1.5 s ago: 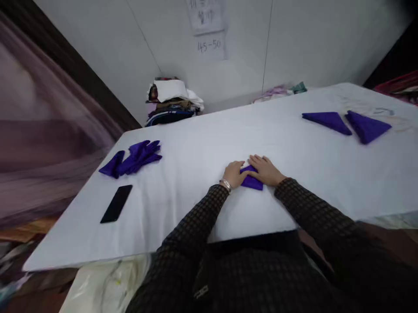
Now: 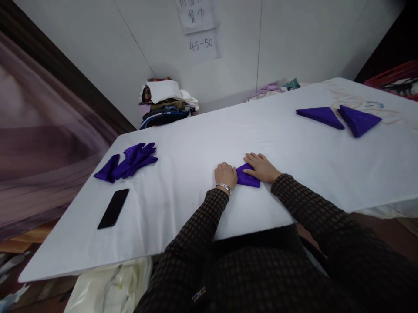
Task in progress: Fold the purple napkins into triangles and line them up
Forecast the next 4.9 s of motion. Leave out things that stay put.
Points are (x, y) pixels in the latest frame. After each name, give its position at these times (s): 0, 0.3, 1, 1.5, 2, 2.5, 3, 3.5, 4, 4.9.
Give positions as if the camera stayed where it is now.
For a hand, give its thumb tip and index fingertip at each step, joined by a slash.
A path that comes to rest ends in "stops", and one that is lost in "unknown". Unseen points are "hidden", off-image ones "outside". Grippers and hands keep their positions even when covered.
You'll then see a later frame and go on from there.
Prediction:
left hand: (234, 168)/(232, 170) (227, 170)/(226, 173) (255, 178)/(245, 164) (255, 179)/(244, 165) (255, 178)/(245, 165) (253, 179)/(246, 164) (255, 179)/(243, 165) (254, 179)/(241, 164) unknown
right hand: (243, 170)/(243, 159) (243, 170)/(242, 159) (244, 170)/(242, 159) (246, 166)/(243, 159) (253, 158)/(253, 150) (233, 168)/(234, 156) (240, 164)/(238, 156) stops

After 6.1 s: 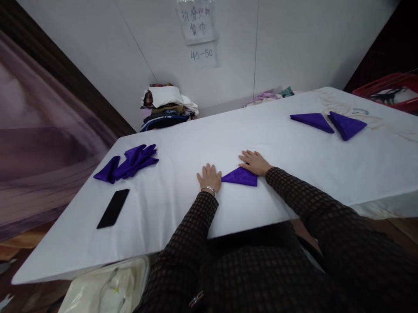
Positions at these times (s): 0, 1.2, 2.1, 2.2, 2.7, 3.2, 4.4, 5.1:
purple napkin folded into a triangle: (244, 175) (244, 175) (245, 174) (244, 175) (244, 175) (245, 174) (242, 163) (239, 171)
left hand: (219, 172)/(214, 166) (226, 167)/(220, 161) (234, 164)/(229, 159) (234, 165)/(230, 158) (234, 165)/(229, 159) (234, 165)/(229, 159) (237, 166)/(238, 166) (231, 174)/(231, 164)
right hand: (240, 165)/(238, 157) (239, 165)/(238, 157) (234, 157)/(235, 150) (228, 159)/(228, 151) (237, 160)/(236, 152) (240, 155)/(241, 147) (257, 145)/(245, 148) (255, 173)/(255, 167)

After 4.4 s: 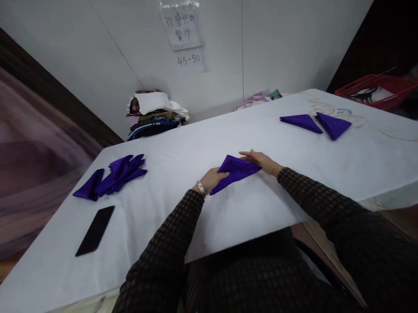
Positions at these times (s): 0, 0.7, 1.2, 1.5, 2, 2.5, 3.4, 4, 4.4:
purple napkin folded into a triangle: (235, 170) (233, 178) stops
left hand: (230, 174)/(231, 173) (225, 182)/(225, 171) (226, 186)/(226, 174) (224, 182)/(225, 173) (221, 183)/(219, 174) (203, 194)/(202, 187) (238, 184)/(235, 171) (242, 185)/(232, 170) (241, 183)/(231, 171)
right hand: (249, 151)/(237, 153) (249, 179)/(249, 172) (210, 193)/(210, 175) (225, 188)/(226, 172) (232, 192)/(231, 174) (233, 192)/(232, 174) (232, 191)/(231, 173) (240, 196)/(238, 177) (250, 199)/(246, 181)

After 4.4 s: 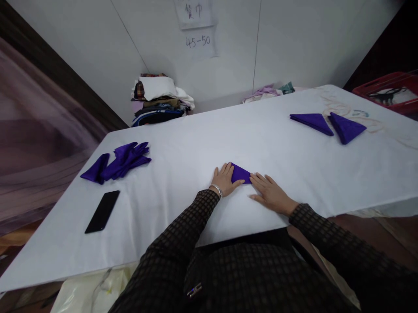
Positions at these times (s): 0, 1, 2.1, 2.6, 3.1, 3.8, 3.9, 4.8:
left hand: (243, 179)/(234, 166) (239, 177)/(236, 164) (241, 174)/(235, 163) (238, 176)/(236, 162) (230, 182)/(225, 169) (212, 185)/(210, 179) (218, 183)/(214, 177) (217, 182)/(215, 183)
right hand: (251, 196)/(248, 178) (229, 183)/(229, 165) (244, 192)/(243, 173) (226, 177)/(226, 162) (225, 181)/(226, 166) (225, 180)/(225, 167) (226, 179)/(225, 166) (239, 176)/(239, 174)

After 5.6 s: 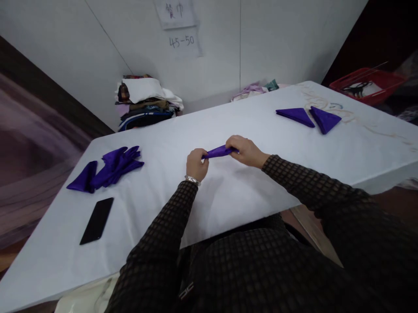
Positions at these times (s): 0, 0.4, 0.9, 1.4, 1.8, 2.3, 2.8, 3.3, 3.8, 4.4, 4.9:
purple napkin folded into a triangle: (222, 151) (230, 178) stops
left hand: (205, 160)/(209, 156) (208, 183)/(217, 179) (235, 180)/(236, 171) (236, 183)/(235, 172) (236, 184)/(236, 173) (236, 184)/(235, 171) (209, 176)/(208, 170) (209, 176)/(209, 175) (207, 172)/(208, 176) (224, 172)/(223, 165) (232, 179)/(224, 167)
right hand: (230, 154)/(226, 152) (238, 189)/(232, 191) (239, 193)/(231, 190) (255, 166)/(249, 162) (254, 169)/(247, 170) (230, 180)/(229, 167) (231, 180)/(232, 167) unknown

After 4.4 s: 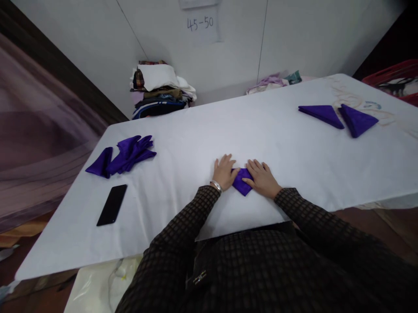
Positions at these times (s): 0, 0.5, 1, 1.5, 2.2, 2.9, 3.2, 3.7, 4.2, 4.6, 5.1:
left hand: (236, 169)/(236, 162) (245, 178)/(237, 164) (230, 173)/(220, 161) (251, 184)/(243, 168) (253, 186)/(242, 169) (253, 186)/(242, 169) (253, 186)/(242, 169) (247, 187)/(244, 169) (251, 186)/(244, 170) (219, 173)/(218, 165) (212, 170)/(218, 168)
right hand: (244, 178)/(245, 165) (243, 179)/(245, 165) (242, 179)/(244, 165) (243, 177)/(244, 165) (250, 171)/(248, 160) (264, 166)/(266, 167) (266, 165)/(267, 165) (233, 190)/(234, 169) (248, 184)/(246, 168) stops

